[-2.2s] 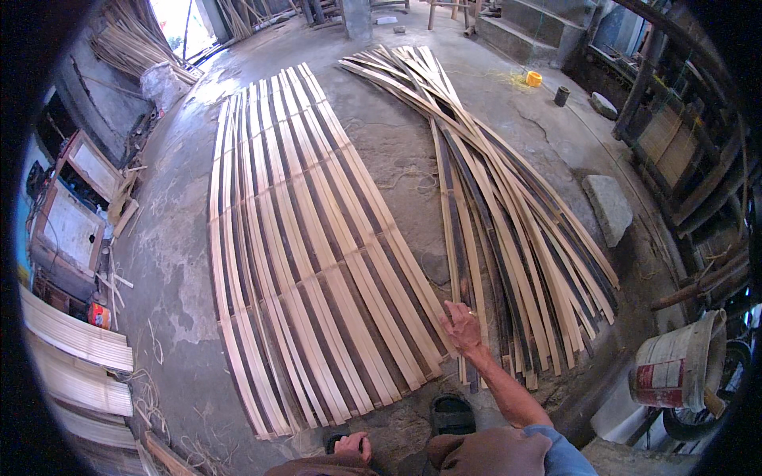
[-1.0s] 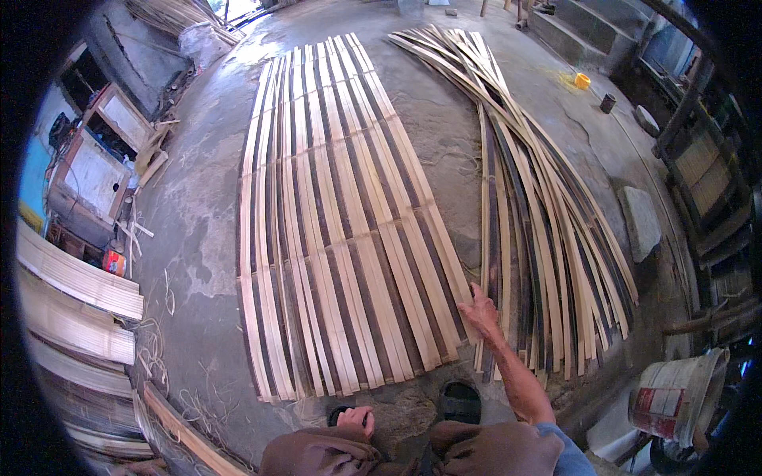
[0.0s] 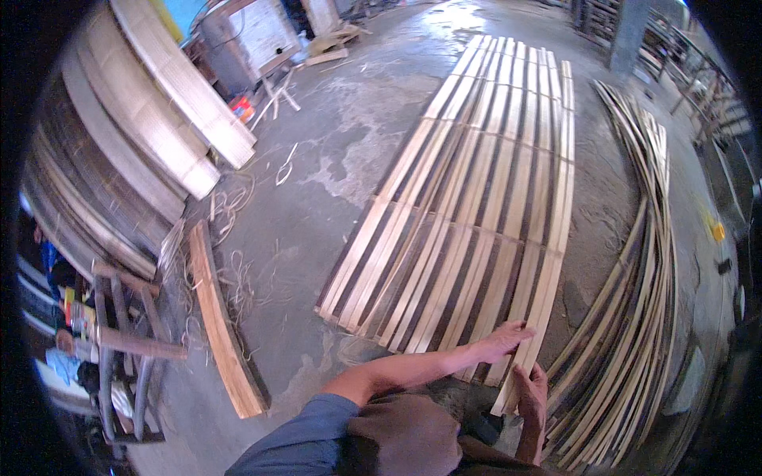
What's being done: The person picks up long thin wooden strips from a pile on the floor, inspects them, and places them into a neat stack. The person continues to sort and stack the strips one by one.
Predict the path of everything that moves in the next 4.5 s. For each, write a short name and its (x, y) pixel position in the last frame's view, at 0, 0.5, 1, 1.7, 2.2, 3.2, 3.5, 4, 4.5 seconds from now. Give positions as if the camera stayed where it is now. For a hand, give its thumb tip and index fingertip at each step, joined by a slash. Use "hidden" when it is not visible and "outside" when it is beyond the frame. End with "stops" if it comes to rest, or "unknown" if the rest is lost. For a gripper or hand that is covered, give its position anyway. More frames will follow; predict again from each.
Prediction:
pair of long pale bamboo strips: (561, 214) (548, 216) (568, 185) (372, 145) (364, 155) (383, 155) (384, 157) (377, 165) (371, 161)
left hand: (532, 330)/(533, 330) (526, 330)/(530, 331) (536, 293)/(543, 294) (357, 226)/(362, 229) (339, 233)/(341, 247) (334, 241)/(330, 247) (334, 243)/(330, 249) (333, 246)/(330, 256) (328, 242)/(325, 252)
right hand: (518, 366)/(517, 358) (513, 360)/(512, 355) (510, 337)/(514, 333) (437, 356)/(439, 344) (440, 357)/(438, 351) (441, 360)/(440, 355) (442, 362)/(442, 358) stops

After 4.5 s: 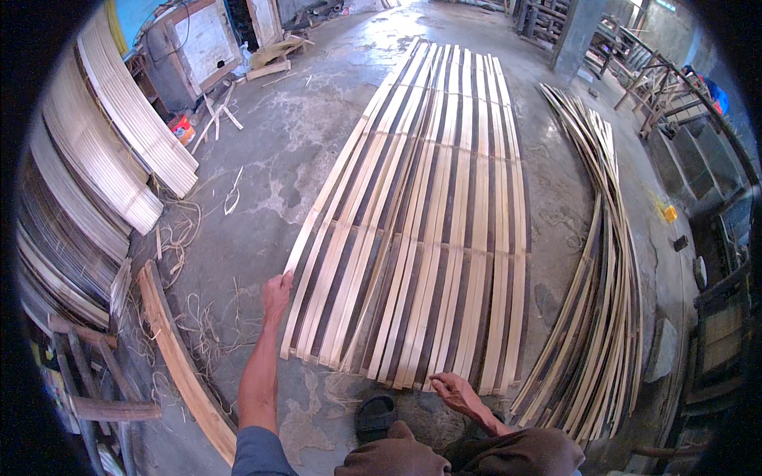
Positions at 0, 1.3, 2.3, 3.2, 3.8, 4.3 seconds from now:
left hand: (290, 274)/(287, 285) (293, 285)/(288, 271) (310, 293)/(293, 276) (316, 293)/(298, 277) unknown
right hand: (434, 382)/(432, 378) (438, 376)/(437, 373) (511, 368)/(521, 359) stops

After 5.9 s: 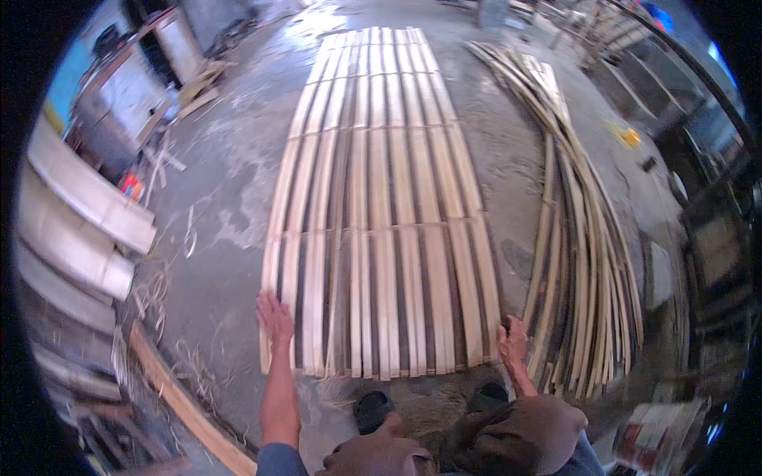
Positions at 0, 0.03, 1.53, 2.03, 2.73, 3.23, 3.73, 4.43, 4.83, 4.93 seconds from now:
left hand: (285, 303)/(271, 289) (284, 304)/(270, 290) (381, 392)/(381, 381) (382, 394)/(382, 383) (381, 397)/(378, 388) (381, 393)/(380, 385) (369, 397)/(369, 389) (387, 404)/(389, 395) (389, 410)/(388, 401) (391, 411)/(390, 401)
right hand: (504, 330)/(512, 318) (503, 329)/(511, 318) (533, 322)/(536, 315) (593, 325)/(601, 321) (593, 322)/(598, 318) (607, 322)/(604, 322) (597, 323)/(602, 318) (593, 324)/(600, 316) (597, 328)/(603, 325) (601, 323)/(607, 320)

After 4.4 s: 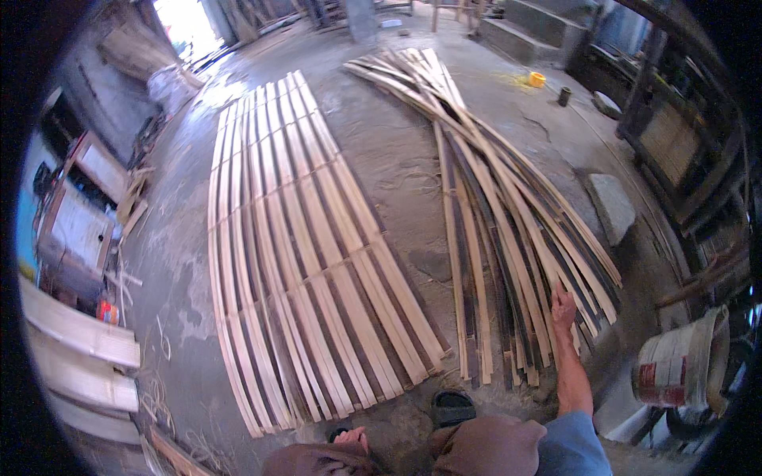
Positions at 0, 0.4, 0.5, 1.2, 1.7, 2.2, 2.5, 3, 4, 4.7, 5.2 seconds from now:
pair of long pale bamboo strips: (215, 262) (215, 262) (215, 262) (215, 262) (215, 262) (215, 262) (173, 334) (174, 326) (229, 297) (256, 276) (300, 232)
left hand: (367, 437)/(364, 429) (367, 443)/(362, 435) (368, 443)/(364, 435) (304, 419)/(302, 413) (262, 420)/(252, 415) (257, 408)/(242, 409) (259, 403)/(246, 404) (260, 401)/(257, 407) (316, 405)/(319, 406) (314, 332)/(319, 326) (329, 300)/(334, 290)
right hand: (555, 292)/(560, 280) (564, 292)/(571, 286) (565, 286)/(573, 279) (507, 297)/(510, 286) (443, 348)/(443, 335) (446, 346)/(445, 332) (448, 344)/(446, 330) (447, 343)/(446, 330) (347, 396)/(351, 391) (362, 396)/(373, 403) (394, 376)/(396, 380)

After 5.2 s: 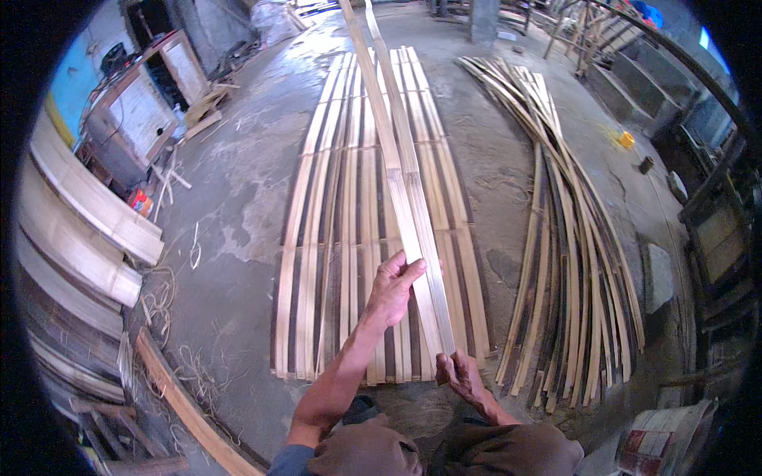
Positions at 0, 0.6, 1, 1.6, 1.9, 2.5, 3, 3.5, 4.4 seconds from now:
pair of long pale bamboo strips: (406, 190) (466, 195) (491, 208) (478, 204) (471, 208) (469, 196) (474, 202) (482, 201) (486, 188)
left hand: (426, 263)/(432, 255) (475, 272)/(477, 271) (452, 330)/(455, 329) (417, 376)/(421, 373) (404, 383)/(407, 379) (380, 394)/(381, 387) (377, 397)/(379, 391) (374, 392)/(375, 387) (377, 381)/(376, 378)
right hand: (445, 359)/(443, 363) (486, 343)/(485, 351) (513, 322)/(509, 326) (502, 328)/(511, 315) (501, 331)/(505, 315) (508, 333)/(510, 314) (503, 335)/(506, 318) (504, 327)/(515, 310) (628, 291)/(634, 282)

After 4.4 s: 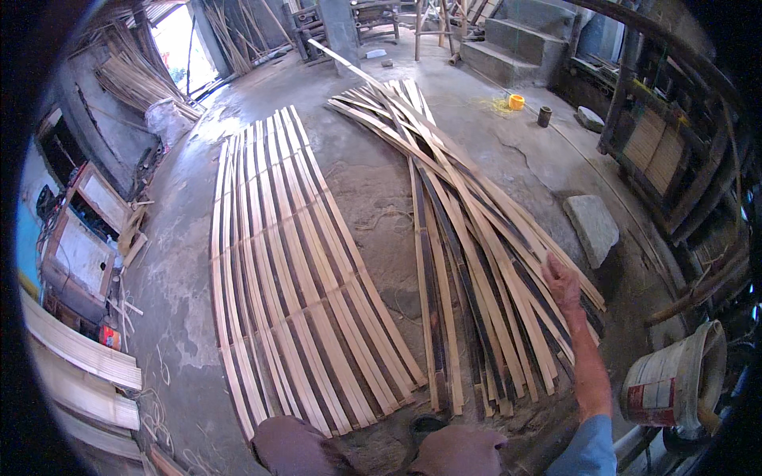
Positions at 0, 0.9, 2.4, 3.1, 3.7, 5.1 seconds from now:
pair of long pale bamboo strips: (346, 238) (346, 238) (354, 225) (432, 225) stops
long pale bamboo strip: (479, 176) (509, 200) (499, 206) stops
long dark bamboo strip: (335, 259) (335, 259) (335, 259) (335, 259) (335, 259) (461, 216)
left hand: (336, 435)/(336, 432) (360, 475)/(365, 463) (363, 456)/(363, 455) (361, 458)/(359, 457) stops
right hand: (547, 268)/(553, 255) (586, 284)/(588, 273) (415, 323)/(421, 320) (466, 345)/(479, 329) (408, 353)/(413, 337) (532, 293)/(538, 281)

